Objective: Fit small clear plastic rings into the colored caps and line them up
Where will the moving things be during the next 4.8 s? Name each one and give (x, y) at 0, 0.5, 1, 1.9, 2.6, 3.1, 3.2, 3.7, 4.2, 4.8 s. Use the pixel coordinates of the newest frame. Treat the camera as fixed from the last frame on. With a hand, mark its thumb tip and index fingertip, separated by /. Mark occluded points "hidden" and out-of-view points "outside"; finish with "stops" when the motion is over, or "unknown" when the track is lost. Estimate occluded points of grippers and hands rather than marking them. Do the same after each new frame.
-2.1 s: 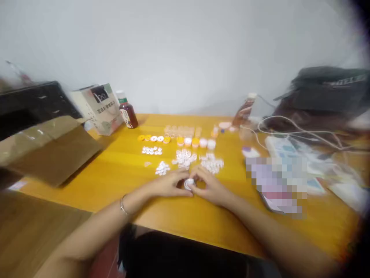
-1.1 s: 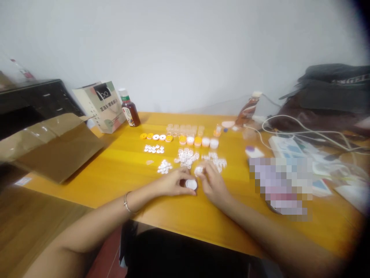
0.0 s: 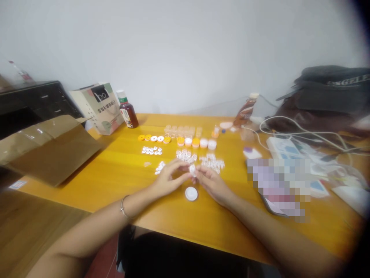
bunch of small clear-white plastic rings: (193, 170) (190, 171) (190, 171) (197, 162) (184, 150) (184, 149) (183, 152) (183, 164) (189, 161) (188, 163)
left hand: (190, 174)/(192, 167) (191, 177)/(192, 169) (188, 173)/(190, 171) (182, 167)/(183, 161) (173, 153)/(175, 145) (176, 156)/(177, 147) (180, 160)/(180, 150) (183, 164)/(181, 166) (180, 161)/(180, 167) (180, 164)/(178, 171)
right hand: (194, 172)/(192, 176) (193, 169)/(190, 171) (190, 170)/(187, 172) (197, 160)/(198, 163) (182, 151)/(183, 154) (183, 149)/(185, 153) (185, 151)/(185, 155) (185, 164)/(184, 164) (189, 160)/(185, 162) (187, 163)/(190, 172)

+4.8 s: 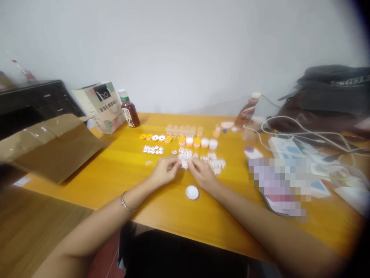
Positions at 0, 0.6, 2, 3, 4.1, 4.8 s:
bunch of small clear-white plastic rings: (190, 162) (191, 161) (193, 151) (186, 143) (212, 154) (212, 153)
left hand: (181, 163)/(179, 170) (184, 161)/(183, 168) (173, 150)/(173, 156) (175, 153)/(175, 160) (191, 205)/(195, 185) (190, 199)/(194, 190)
right hand: (189, 162)/(191, 171) (192, 159)/(190, 169) (192, 150)/(192, 153) (185, 145)/(181, 147) (215, 154)/(211, 156) (211, 152)/(211, 155)

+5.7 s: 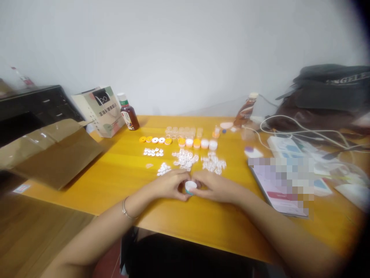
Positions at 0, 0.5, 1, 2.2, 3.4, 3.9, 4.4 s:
white round cap: (191, 186) (226, 146) (221, 147) stops
right hand: (193, 191)/(196, 190) (223, 149)/(231, 152) (219, 147)/(227, 147) (196, 193)/(195, 188) (197, 197)/(196, 191) stops

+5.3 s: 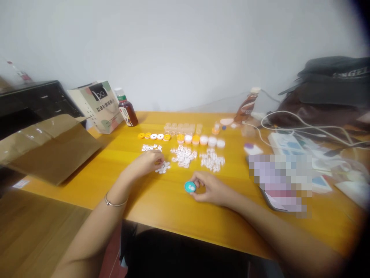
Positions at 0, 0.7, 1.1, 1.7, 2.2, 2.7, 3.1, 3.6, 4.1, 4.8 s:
left hand: (161, 162)/(163, 164) (190, 187)/(191, 186) (191, 183)/(192, 183) (193, 184)/(191, 182) (192, 183)/(192, 183) (161, 157)/(161, 160) (160, 161)/(160, 163) (183, 177)/(181, 178) (187, 182)/(184, 182) (187, 182)/(184, 182)
right hand: (194, 193)/(193, 188) (194, 190)/(194, 186) (191, 188)/(193, 185) (191, 188)/(196, 186) (192, 187)/(196, 187) (190, 189)/(188, 182) (190, 189)/(188, 183) (190, 189)/(189, 184) (190, 189)/(193, 186) (190, 188)/(193, 186)

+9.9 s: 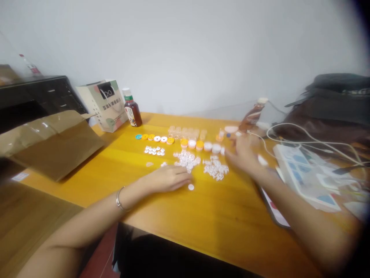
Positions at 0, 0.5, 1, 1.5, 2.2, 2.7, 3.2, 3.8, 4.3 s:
orange cap stacked with small white pieces: (220, 136) (222, 136) (226, 132) (188, 190) (191, 188) (192, 186) (193, 184) (190, 190) (189, 193)
small white disc: (191, 187) (190, 184) (190, 182) (143, 145) stops
left hand: (187, 180)/(190, 179) (193, 191)/(194, 191) (188, 181)/(190, 183) (144, 145)/(144, 147) (144, 145)/(144, 143) (191, 197)/(191, 180) (195, 191)/(189, 182) (191, 196)/(187, 190) (192, 197)/(185, 189)

